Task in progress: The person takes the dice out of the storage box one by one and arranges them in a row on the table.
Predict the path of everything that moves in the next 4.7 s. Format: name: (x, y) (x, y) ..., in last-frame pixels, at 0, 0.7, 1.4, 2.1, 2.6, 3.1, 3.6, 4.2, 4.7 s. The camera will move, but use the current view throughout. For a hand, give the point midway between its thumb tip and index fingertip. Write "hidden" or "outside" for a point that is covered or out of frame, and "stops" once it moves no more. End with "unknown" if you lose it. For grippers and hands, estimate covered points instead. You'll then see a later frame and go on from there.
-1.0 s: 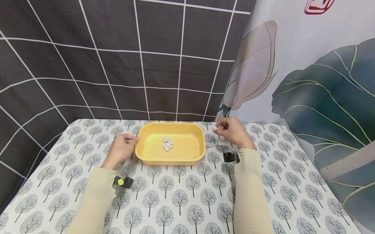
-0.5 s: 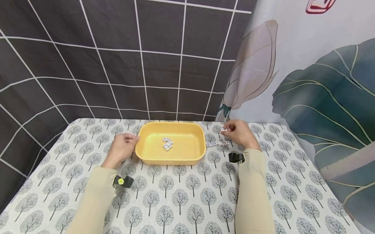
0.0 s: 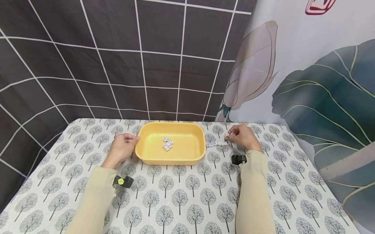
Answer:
small white die: (227, 135) (230, 141) stops
right hand: (230, 137) (234, 144) (234, 145) (227, 136) (220, 130) (207, 127) (194, 127) (181, 135) (173, 142)

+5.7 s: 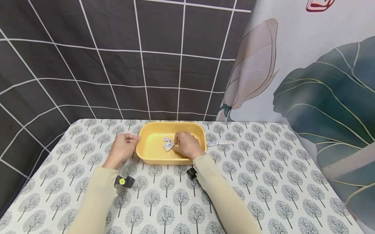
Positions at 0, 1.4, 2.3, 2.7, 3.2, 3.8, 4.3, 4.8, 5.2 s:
small white die: (173, 144) (175, 141) (181, 137) (187, 134) (193, 132) (202, 129) (211, 127) (219, 127) (226, 127)
right hand: (176, 147) (176, 145) (183, 140) (189, 137) (196, 134) (206, 131) (215, 130) (222, 130) (229, 130)

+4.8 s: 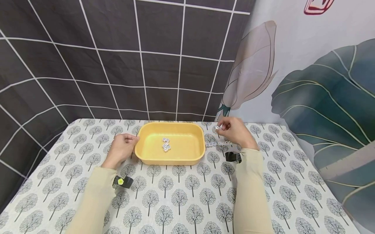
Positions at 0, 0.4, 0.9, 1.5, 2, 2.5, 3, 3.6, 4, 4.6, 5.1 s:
small white die: (218, 127) (225, 128) (230, 131) (234, 138) (233, 142) stops
right hand: (220, 130) (228, 130) (232, 133) (236, 140) (237, 145) (237, 146) (236, 141) (224, 130) (214, 129) (200, 130) (190, 133)

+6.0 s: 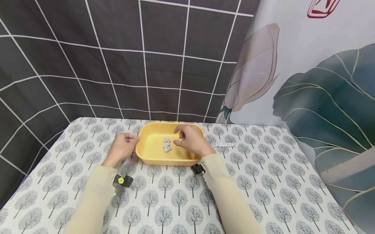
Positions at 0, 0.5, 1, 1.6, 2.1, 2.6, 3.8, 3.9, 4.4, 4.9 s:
small white die: (168, 141) (168, 141) (168, 141) (171, 143) (174, 145) (177, 146) (180, 143) (180, 141) (185, 139) (193, 135)
right hand: (176, 139) (172, 145) (169, 146) (171, 149) (175, 150) (179, 148) (182, 145) (182, 145) (188, 141) (196, 137)

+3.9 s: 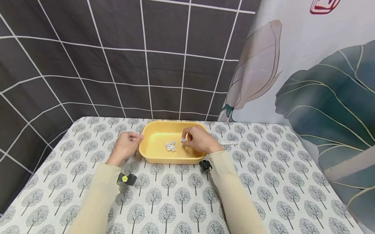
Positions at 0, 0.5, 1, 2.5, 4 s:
small white die: (183, 140) (188, 137) (196, 133) (220, 128) (239, 135)
right hand: (185, 143) (190, 140) (199, 136) (223, 130) (241, 137)

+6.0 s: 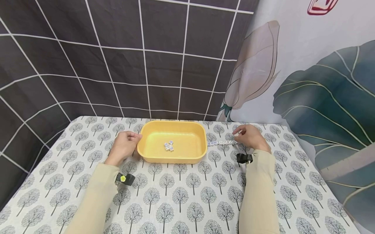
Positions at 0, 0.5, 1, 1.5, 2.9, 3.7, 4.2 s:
right hand: (237, 137) (228, 132) (218, 129) (207, 129) (180, 140) (172, 147) (175, 148)

